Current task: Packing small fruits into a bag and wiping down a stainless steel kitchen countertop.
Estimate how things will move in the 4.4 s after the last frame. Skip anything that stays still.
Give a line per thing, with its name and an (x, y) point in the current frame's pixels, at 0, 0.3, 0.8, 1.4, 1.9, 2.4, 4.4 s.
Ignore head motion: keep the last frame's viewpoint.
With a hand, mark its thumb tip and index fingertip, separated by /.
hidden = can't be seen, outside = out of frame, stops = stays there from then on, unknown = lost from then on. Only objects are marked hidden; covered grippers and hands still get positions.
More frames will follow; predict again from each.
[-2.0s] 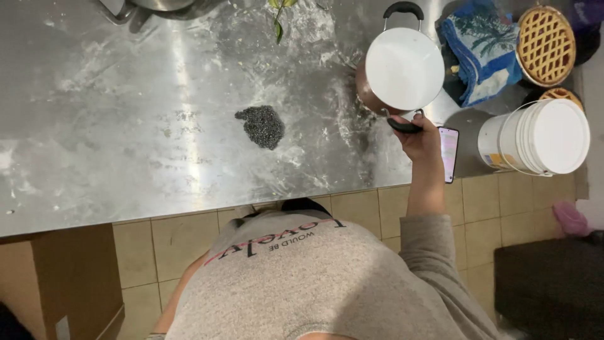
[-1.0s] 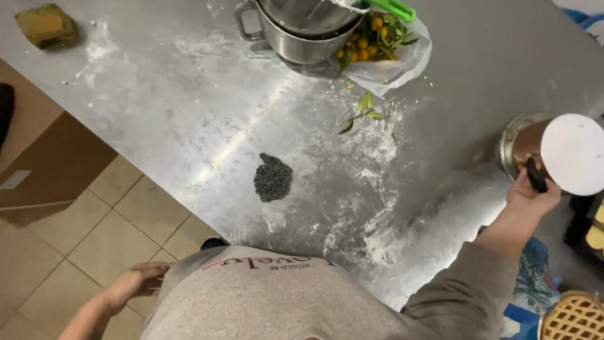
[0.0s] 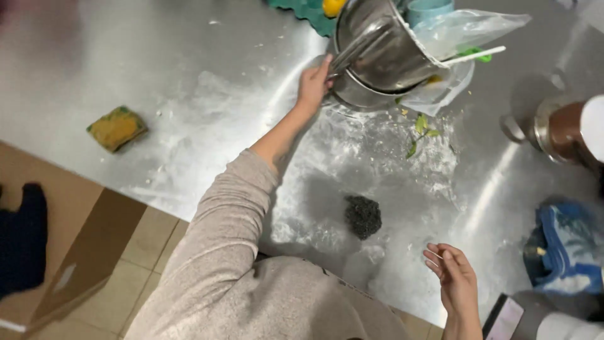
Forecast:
stacked steel mixing bowls with utensils: (389, 49) (381, 44) outside (274, 3) (265, 16) (256, 17) (299, 4)
plastic bag of small orange fruits: (445, 85) (445, 85) (445, 85) (445, 85) (445, 85) (419, 71) (419, 71)
sprig with green leaves: (420, 132) (420, 132) (416, 135) (416, 148) (389, 176) stops
left hand: (328, 63)/(330, 84) (314, 60)/(312, 76) (240, 23)/(242, 29) (205, 42)/(209, 50) (203, 51)/(209, 59) (203, 59)/(207, 65) (386, 84)/(387, 51)
right hand: (450, 254)/(442, 247) (441, 263)/(434, 257) (417, 132)/(434, 123) (419, 143)/(420, 137) (372, 102)/(374, 96) (373, 61)/(385, 54) (413, 63)/(408, 61)

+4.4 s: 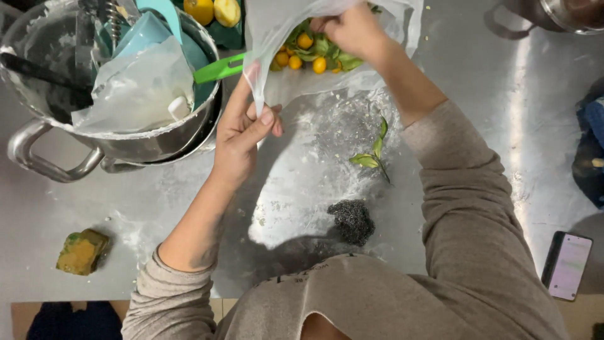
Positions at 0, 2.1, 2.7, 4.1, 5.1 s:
plastic bag of small orange fruits: (326, 47) (321, 51) (317, 49) (329, 41) (351, 143)
left hand: (271, 115)/(256, 67) (260, 117)/(248, 69) (258, 120)/(250, 72) (277, 120)/(258, 63) unknown
right hand: (326, 25)/(320, 24) (299, 22)/(299, 20) (300, 47)/(296, 28) (386, 75)/(404, 59) unknown

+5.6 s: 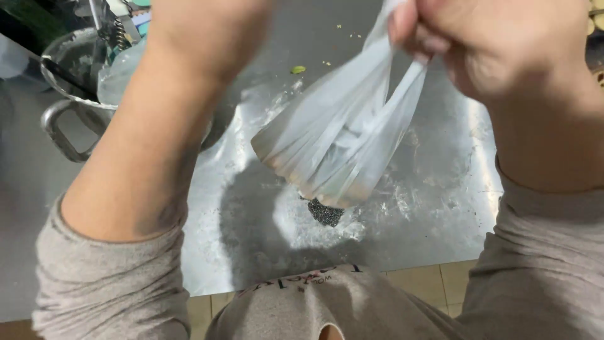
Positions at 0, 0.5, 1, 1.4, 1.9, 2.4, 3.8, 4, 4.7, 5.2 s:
stacked steel mixing bowls with utensils: (104, 85) (104, 85) (104, 85) (104, 85) (104, 85) (104, 85) (104, 85) (140, 61) (205, 47) outside
plastic bag of small orange fruits: (330, 146) (326, 213) (343, 145) (331, 126) (351, 128) (347, 129) (246, 19) stops
left hand: (423, 30)/(419, 46) (317, 138)/(369, 199) (334, 75)/(346, 41) (333, 73)/(316, 83) (353, 115)/(351, 105) (335, 103)/(328, 98) (115, 153)/(100, 141) (124, 145)/(128, 136) (162, 120)/(165, 121) (230, 32)/(231, 29)
right hand: outside/(427, 26) outside/(482, 0) (439, 87)/(430, 98) (370, 121)/(355, 118) (353, 95)/(361, 80) (338, 93)/(332, 43) unknown

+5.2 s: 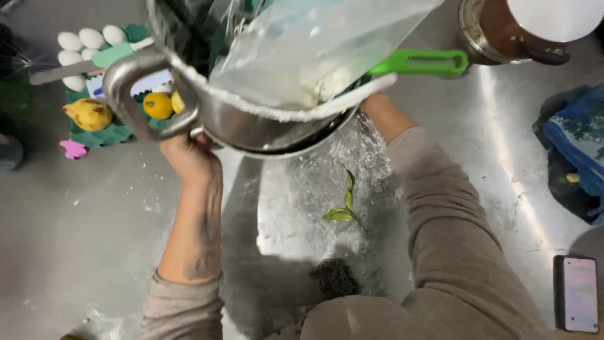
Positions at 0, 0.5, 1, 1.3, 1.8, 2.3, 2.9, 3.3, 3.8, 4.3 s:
stacked steel mixing bowls with utensils: (274, 61) (307, 54) (299, 56) (297, 65) (308, 78) stops
steel wool scourer: (336, 279) (336, 279) (336, 279) (336, 279) (336, 279) (336, 279) (337, 268) (359, 266) (545, 190) (504, 144)
small light green leaf: (289, 118) (289, 118) (277, 127) (289, 157) (308, 203) (273, 260) (263, 269) stops
left hand: (184, 116)/(186, 112) (228, 65)/(235, 69) (230, 57)/(239, 67) (230, 60)/(243, 68) (181, 239)/(190, 237) (182, 322)/(192, 316) (197, 324)/(205, 320) outside/(269, 334) (247, 339)/(226, 332) outside/(223, 330)
right hand: (332, 87)/(327, 71) (315, 204)/(295, 189) (287, 141)/(279, 115) (270, 159)/(260, 134) (376, 148)/(382, 119) (298, 267)/(283, 249) (342, 289)/(343, 273) (362, 283)/(359, 265) (533, 196)/(553, 174) (499, 139)/(518, 127)

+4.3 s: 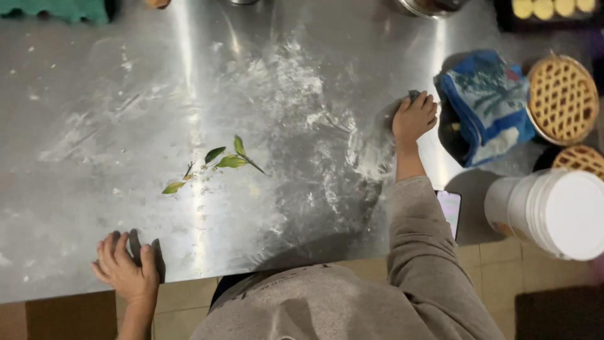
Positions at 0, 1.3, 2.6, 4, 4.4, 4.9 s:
steel wool scourer: (412, 102) (403, 89) (351, 105) (317, 179) (333, 178) (354, 218)
left hand: (144, 246)/(122, 236) (143, 246)/(127, 234) (145, 244)/(131, 232) (150, 250)/(136, 237) (155, 250)/(140, 234) (156, 256)/(146, 239)
right hand: (407, 96)/(424, 88) (401, 86)/(404, 77) (352, 113)/(351, 95) (323, 184)/(315, 167) (337, 187)/(336, 170) (360, 226)/(358, 208)

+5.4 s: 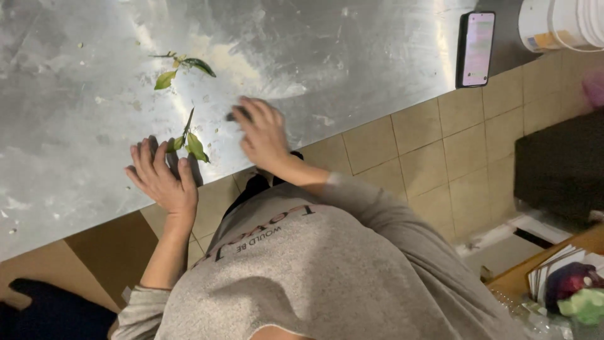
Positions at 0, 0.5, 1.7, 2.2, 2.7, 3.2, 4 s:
steel wool scourer: (241, 115) (387, 52) outside outside outside outside outside
left hand: (181, 155)/(162, 141) (116, 174)/(94, 161) (142, 156)/(119, 148) (141, 153)/(118, 146) (144, 154)/(122, 147) (143, 155)/(119, 145) (142, 155)/(113, 146)
right hand: (250, 132)/(238, 106) (379, 56)/(383, 33) outside outside (339, 4)/outside outside outside

